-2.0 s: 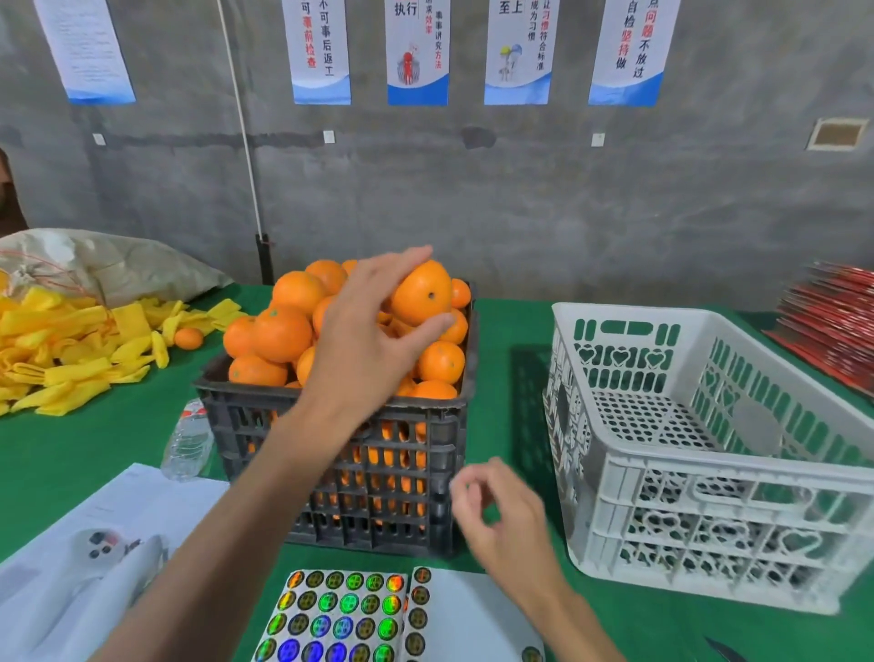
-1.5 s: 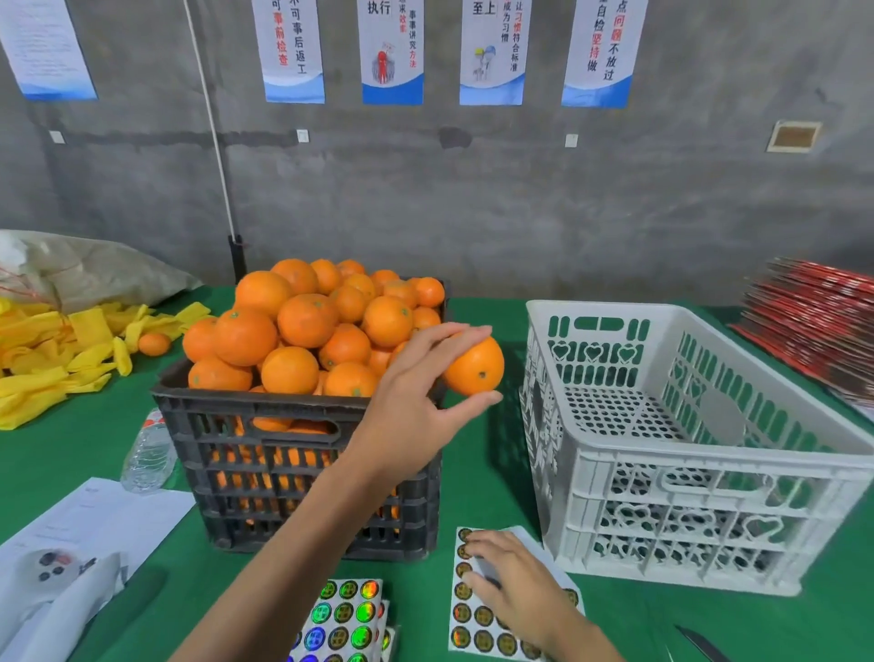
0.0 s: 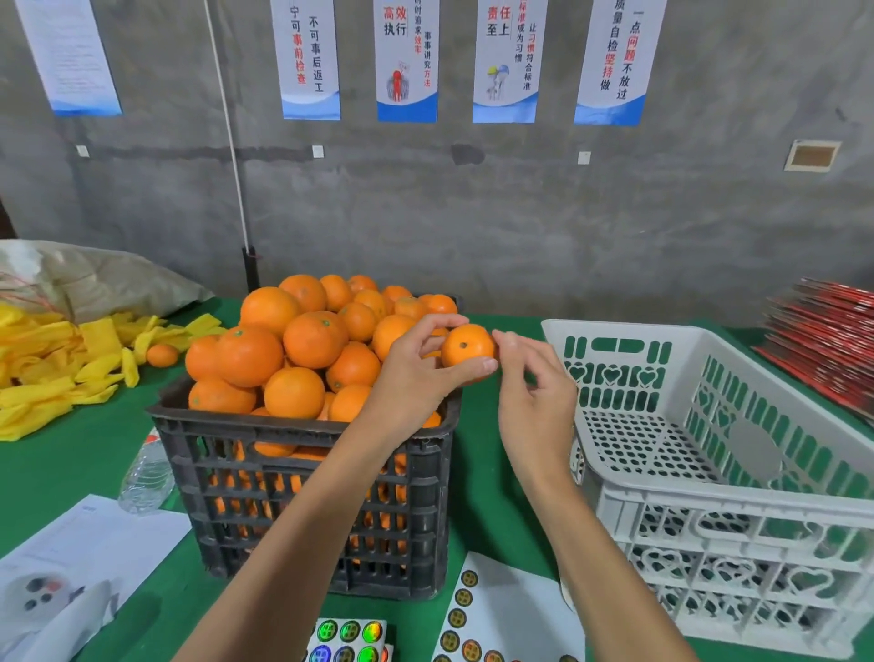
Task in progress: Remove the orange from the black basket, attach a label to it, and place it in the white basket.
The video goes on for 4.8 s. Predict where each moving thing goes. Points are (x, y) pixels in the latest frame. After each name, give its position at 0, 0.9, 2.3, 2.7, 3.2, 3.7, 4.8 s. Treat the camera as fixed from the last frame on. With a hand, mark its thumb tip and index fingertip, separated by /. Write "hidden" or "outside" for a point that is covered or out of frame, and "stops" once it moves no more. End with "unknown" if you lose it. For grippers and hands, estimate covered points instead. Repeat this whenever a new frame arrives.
orange: (467, 348) (608, 415) stops
orange: hidden (436, 310) (464, 349) (463, 352) (465, 355) stops
partly used sticker sheet: (508, 621) (508, 621) (491, 627) stops
left hand: (490, 362)/(467, 320) (452, 310)/(441, 278) (477, 343)/(468, 311) (479, 346)/(471, 314) (481, 350)/(475, 317) (483, 352)/(477, 319) (485, 358)/(480, 323)
right hand: (511, 338)/(494, 333) (508, 476)/(497, 468) (459, 564)/(462, 564) (458, 566)/(462, 562) (466, 565)/(462, 565) (457, 579)/(467, 568) (462, 565)/(462, 568)

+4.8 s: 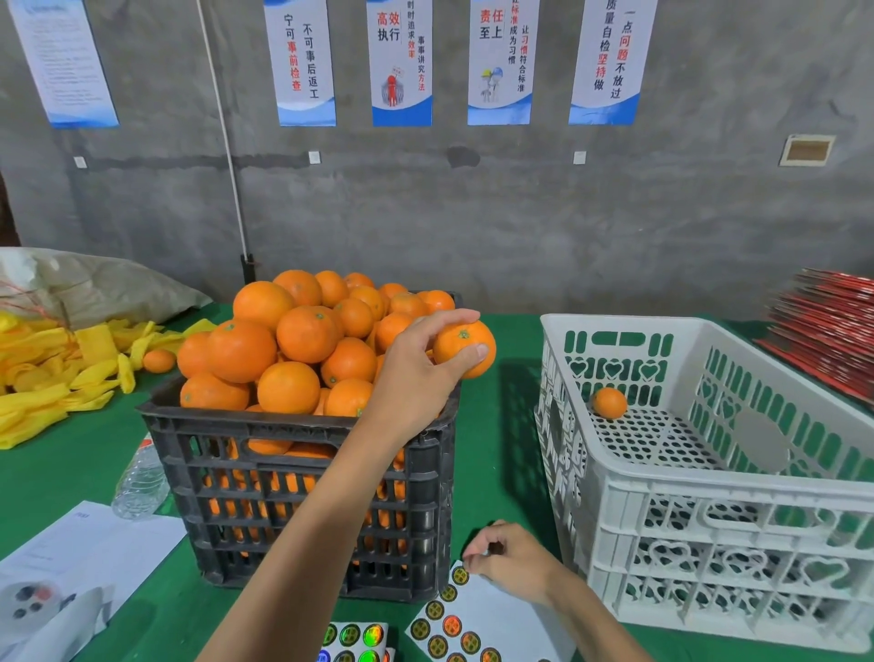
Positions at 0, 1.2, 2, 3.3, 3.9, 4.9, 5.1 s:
orange: (464, 349) (502, 318) (653, 405) stops
orange: (309, 334) (309, 334) (343, 297) (448, 337) stops
partly used sticker sheet: (489, 624) (491, 622) (491, 622) (511, 615) stops
left hand: (483, 346)/(477, 311) (472, 319)/(489, 300) (364, 322)/(336, 264) (461, 347)/(438, 298) stops
right hand: (465, 563)/(465, 565) (467, 341)/(526, 297) (479, 537)/(481, 554) (480, 560)/(481, 566) (488, 558)/(494, 570) (481, 556)/(495, 561) (478, 553)/(490, 553)

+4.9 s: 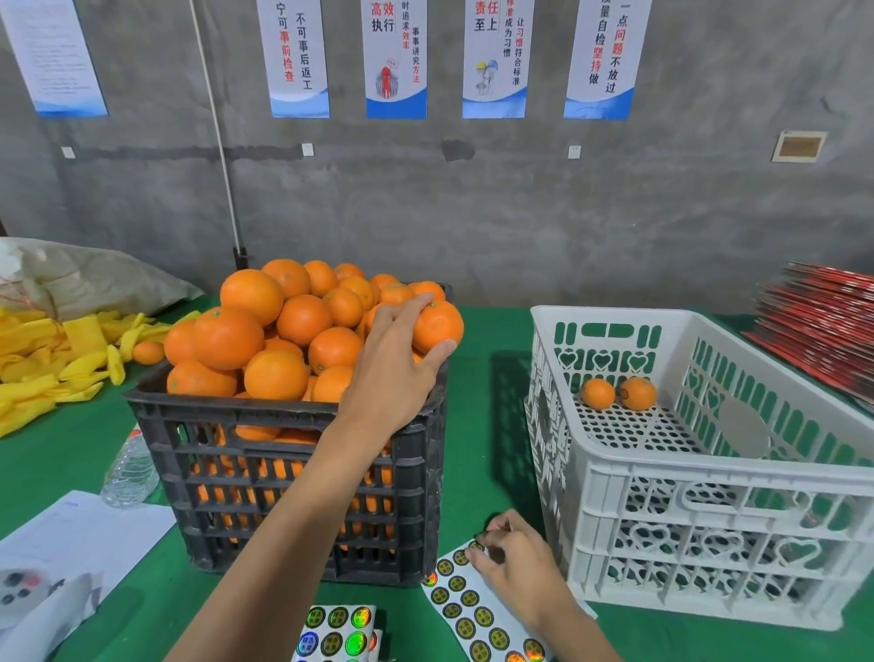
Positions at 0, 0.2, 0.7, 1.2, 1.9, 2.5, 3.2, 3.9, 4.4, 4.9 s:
orange: (437, 328) (437, 328) (434, 327) (435, 329) (438, 323) (473, 316) (661, 433) stops
orange: (336, 351) (336, 351) (336, 351) (336, 351) (336, 351) (336, 351) (364, 337) (401, 320) stops
round sticker: hidden hidden hidden (464, 549) (485, 424) hidden hidden hidden hidden hidden
left hand: (450, 339)/(427, 288) (449, 339)/(428, 288) (448, 339)/(425, 287) (448, 340)/(426, 289) (451, 333)/(425, 285) (454, 350)/(455, 295) (357, 348)/(363, 328) (411, 312)/(397, 289) stops
right hand: (468, 542)/(482, 548) (465, 540)/(478, 540) (464, 546)/(479, 540) (475, 546)/(474, 562) (497, 424)/(486, 428) (449, 316)/(495, 294) (549, 368)/(537, 351) (459, 562)/(459, 538) (463, 545)/(461, 546) (486, 492)/(483, 504)

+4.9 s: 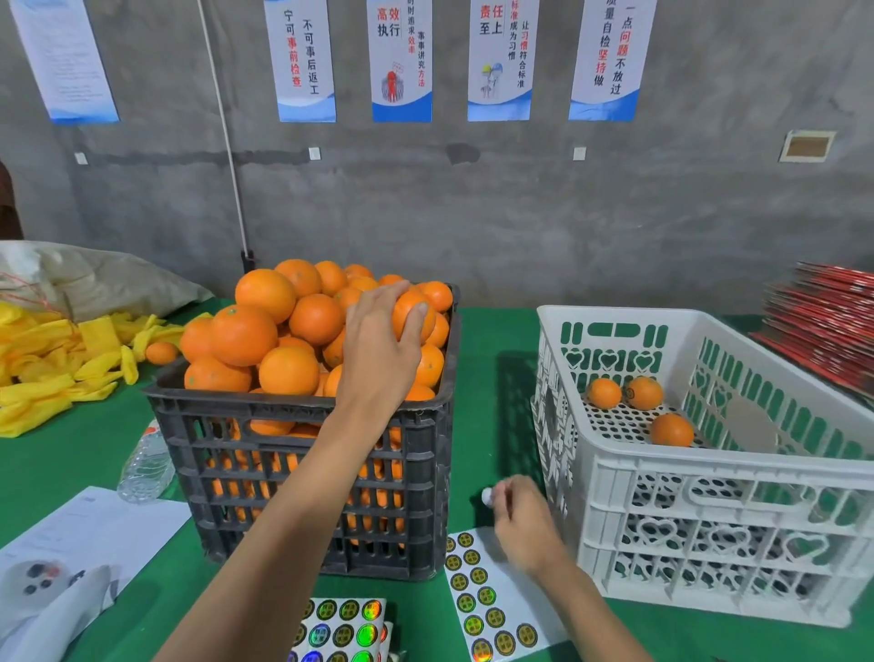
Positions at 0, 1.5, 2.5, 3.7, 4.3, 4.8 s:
orange: (412, 315) (581, 416) stops
orange: (265, 296) (378, 272) (431, 319) stops
left hand: (422, 308)/(406, 285) (396, 291)/(363, 241) (449, 336)/(416, 289) stops
right hand: (494, 488)/(491, 499) (508, 414)/(501, 406) (475, 532)/(474, 531) (477, 526)/(483, 533) stops

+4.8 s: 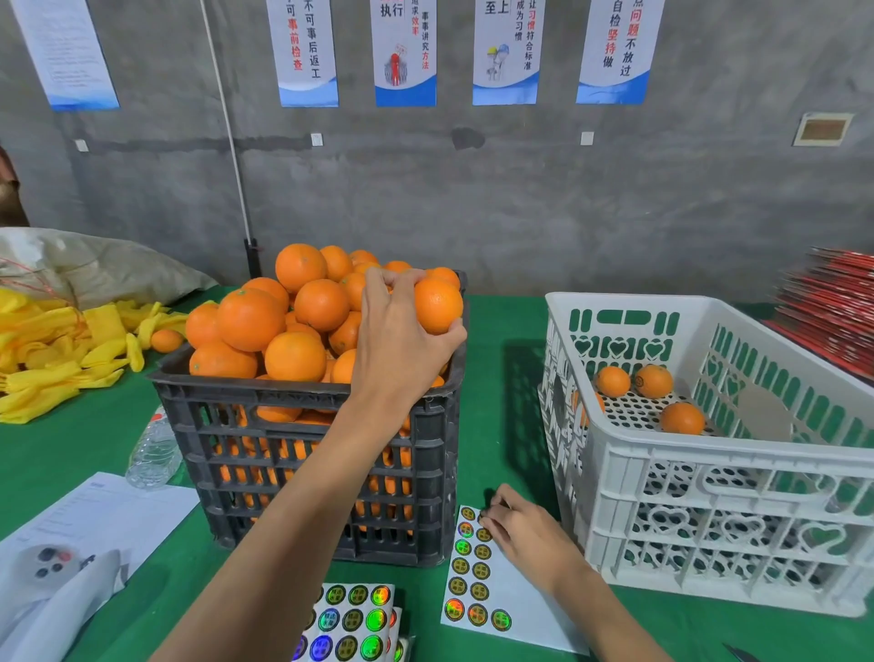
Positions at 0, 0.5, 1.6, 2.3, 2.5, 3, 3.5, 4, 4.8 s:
orange: (436, 304) (436, 306) (431, 306) (429, 307) (428, 306) (429, 306) (425, 293) (474, 258) hidden
orange: (300, 268) (300, 268) (300, 268) (300, 268) (300, 268) (300, 268) (300, 268) (300, 268) (348, 234)
partly used sticker sheet: (512, 580) (510, 576) (513, 584) (509, 565) (504, 545) stops
round sticker: hidden hidden hidden hidden (476, 494) (486, 488) (501, 358) hidden hidden
left hand: (459, 320)/(424, 272) (458, 319)/(423, 270) (456, 323)/(423, 275) (454, 320)/(420, 275) (455, 317)/(417, 274) (454, 313)/(416, 273) (450, 292)/(402, 259) (451, 297)/(453, 236) (371, 257)/(333, 215)
right hand: (485, 513)/(488, 517) (464, 514)/(466, 506) (475, 516)/(467, 508) (472, 493)/(474, 507) (487, 483)/(489, 497) (494, 480)/(497, 495) (516, 358)/(504, 373) (443, 261)/(487, 249) (588, 346)/(589, 325)

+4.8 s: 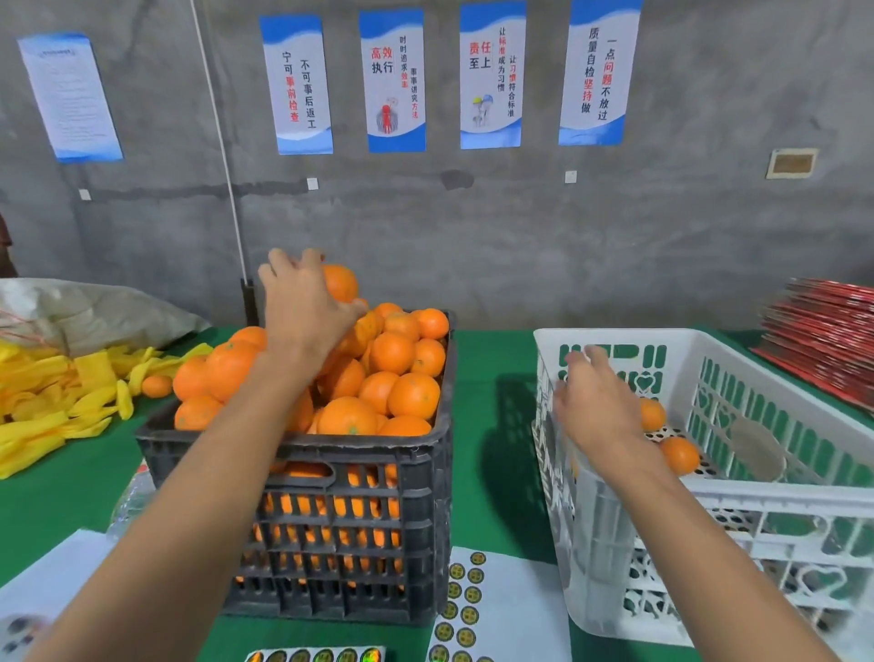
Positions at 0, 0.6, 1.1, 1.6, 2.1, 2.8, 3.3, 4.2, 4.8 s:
orange: (335, 285) (430, 347) (427, 350) (443, 342) (540, 323) (621, 451) stops
orange: hidden hidden hidden hidden hidden (428, 334) (454, 356) stops
round sticker: hidden hidden hidden hidden hidden hidden hidden (460, 570) (488, 435)
left hand: (358, 305)/(321, 266) (449, 361)/(420, 314) (447, 361)/(416, 316) (462, 361)/(433, 310) (416, 358)/(397, 300) (440, 353)/(418, 304) (465, 376)/(458, 319) (465, 377)/(457, 321) (465, 374)/(450, 317)
right hand: (574, 386)/(574, 365) (469, 568)/(477, 558) (485, 563)/(475, 570) (503, 344)/(495, 349) (529, 343)/(555, 290) (530, 431)/(515, 418) (454, 576)/(457, 553) (454, 573)/(458, 564) (496, 434)/(489, 446)

